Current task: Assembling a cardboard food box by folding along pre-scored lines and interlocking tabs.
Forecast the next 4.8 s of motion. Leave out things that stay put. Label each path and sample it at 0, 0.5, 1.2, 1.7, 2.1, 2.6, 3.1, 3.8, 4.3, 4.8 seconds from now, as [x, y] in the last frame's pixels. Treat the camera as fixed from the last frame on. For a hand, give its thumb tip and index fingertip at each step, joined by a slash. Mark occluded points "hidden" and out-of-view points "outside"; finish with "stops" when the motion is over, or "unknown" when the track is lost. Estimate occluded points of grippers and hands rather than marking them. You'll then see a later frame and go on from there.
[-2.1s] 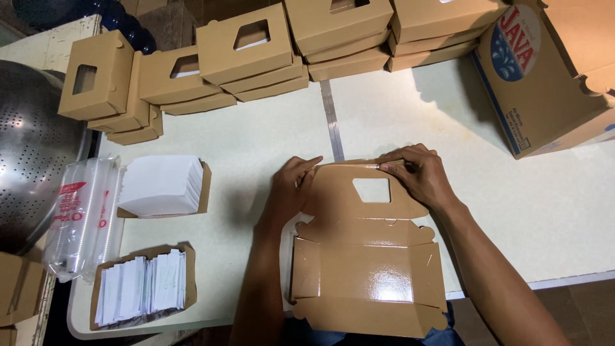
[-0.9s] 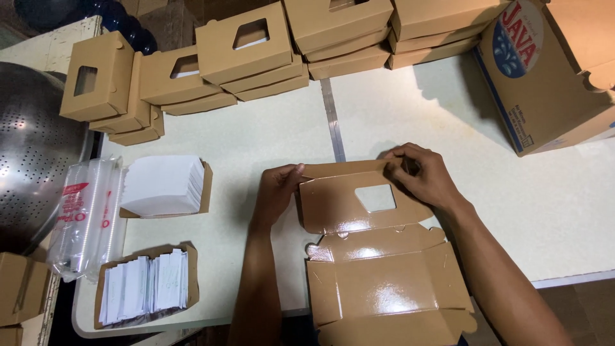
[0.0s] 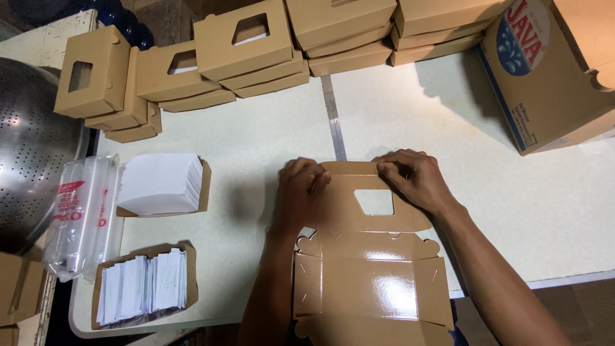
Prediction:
brown cardboard food box blank with window: [368, 255] [363, 256] [365, 225] [364, 241] [364, 241] [360, 242] [357, 242] [353, 242] [363, 237] [388, 201]
left hand: [328, 170]/[324, 178] [326, 165]/[314, 171] [285, 171]/[294, 152] [348, 157]/[354, 140] [363, 146]/[362, 135] [354, 169]/[360, 149] [346, 168]/[358, 162] [325, 177]/[350, 165] [289, 231]/[301, 226] [312, 234]/[317, 226]
right hand: [379, 168]/[374, 165] [379, 163]/[371, 158] [387, 165]/[398, 153] [380, 178]/[386, 161] [381, 179]/[387, 163] [378, 178]/[379, 156] [358, 201]/[359, 182] [364, 210]/[361, 186] [402, 183]/[398, 159] [384, 168]/[382, 142]

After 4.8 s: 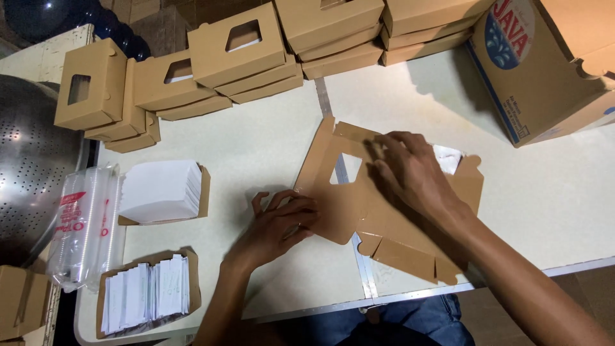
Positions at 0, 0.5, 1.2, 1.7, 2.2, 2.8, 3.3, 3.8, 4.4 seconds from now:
brown cardboard food box blank with window: [384, 197] [387, 181] [386, 180] [386, 179] [386, 178] [347, 206] [339, 212] stops
left hand: [311, 234]/[316, 225] [319, 215]/[320, 211] [331, 209]/[330, 202] [323, 203]/[304, 168] [324, 203]/[305, 169] [275, 184]/[269, 147] [256, 175]/[253, 153] [260, 187]/[254, 158] [285, 264]/[293, 248]
right hand: [379, 165]/[376, 140] [341, 239]/[350, 223] [351, 215]/[353, 183] [351, 214]/[355, 178] [349, 212]/[355, 181] [349, 251]/[330, 219] [343, 338]/[336, 331] unknown

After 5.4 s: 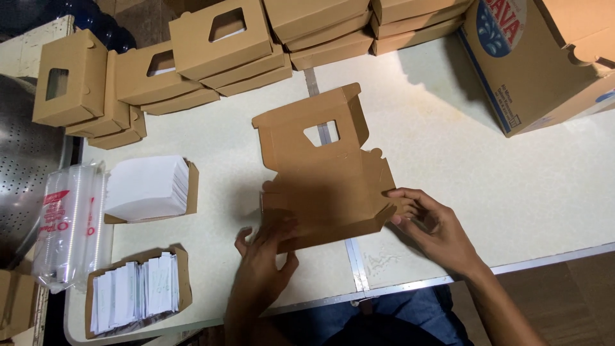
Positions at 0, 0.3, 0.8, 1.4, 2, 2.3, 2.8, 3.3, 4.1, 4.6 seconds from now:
brown cardboard food box blank with window: [325, 173] [319, 173] [310, 177] [302, 180] [299, 174] [300, 176] [299, 176] [303, 173] stops
left hand: [294, 252]/[302, 226] [358, 243]/[362, 227] [362, 240]/[372, 236] [357, 215]/[347, 201] [341, 203]/[338, 192] [344, 210]/[338, 211] [337, 208]/[333, 222] [336, 209]/[335, 221] [342, 213]/[339, 223] [346, 216]/[339, 223]
right hand: [393, 220]/[386, 193] [401, 214]/[384, 194] [385, 223]/[368, 196] [364, 250]/[358, 224] [364, 241]/[357, 217] [354, 230]/[349, 212] [349, 226]/[347, 217] [351, 221]/[351, 221] [352, 225]/[354, 223] [353, 222]/[354, 216]

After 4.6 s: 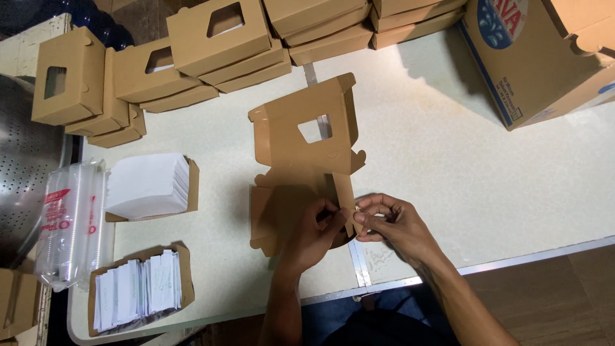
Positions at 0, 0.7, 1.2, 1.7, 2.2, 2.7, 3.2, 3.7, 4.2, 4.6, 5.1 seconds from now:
brown cardboard food box blank with window: [305, 168] [304, 167] [306, 165] [311, 164] [312, 157] [311, 157] [313, 159] [311, 159] [309, 158] [316, 163] [318, 162]
left hand: [347, 211]/[341, 218] [354, 214]/[343, 214] [336, 200]/[330, 203] [336, 203]/[333, 214] [340, 196]/[337, 206] [340, 197]/[337, 205] [350, 205]/[345, 212] [357, 212]/[344, 217] [348, 201]/[342, 198] [348, 197]/[341, 188] [353, 205]/[366, 182]
right hand: [355, 217]/[355, 210] [354, 214]/[357, 211] [355, 227]/[354, 206] [357, 231]/[356, 222] [357, 223]/[359, 210] [368, 217]/[360, 209] [365, 208]/[361, 216] [363, 210]/[361, 214] [366, 221]/[364, 214] [360, 231]/[368, 215] [368, 220]/[367, 209]

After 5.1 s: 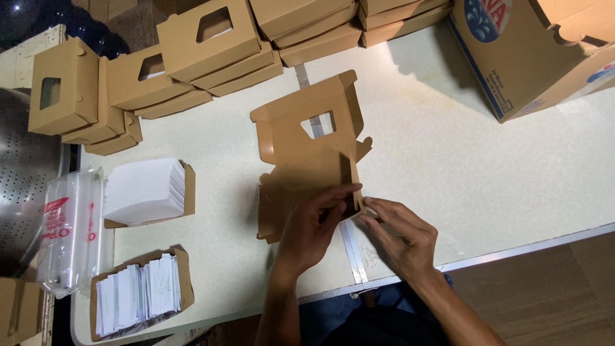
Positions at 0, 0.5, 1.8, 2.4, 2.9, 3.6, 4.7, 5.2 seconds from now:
brown cardboard food box blank with window: [309, 161] [309, 162] [305, 167] [316, 168] [307, 164] [304, 163] [296, 165] [293, 166]
left hand: [345, 202]/[357, 179] [351, 202]/[360, 195] [277, 223]/[287, 217] [353, 197]/[353, 191] [357, 189]/[359, 192] [333, 169]/[341, 177] [331, 167]/[339, 173] [332, 167]/[336, 180]
right hand: [361, 216]/[359, 206] [364, 218]/[361, 210] [327, 258]/[322, 233] [383, 207]/[385, 207] [370, 194]/[374, 193] [373, 168]/[373, 169] [357, 159]/[356, 157] [356, 161]/[355, 161]

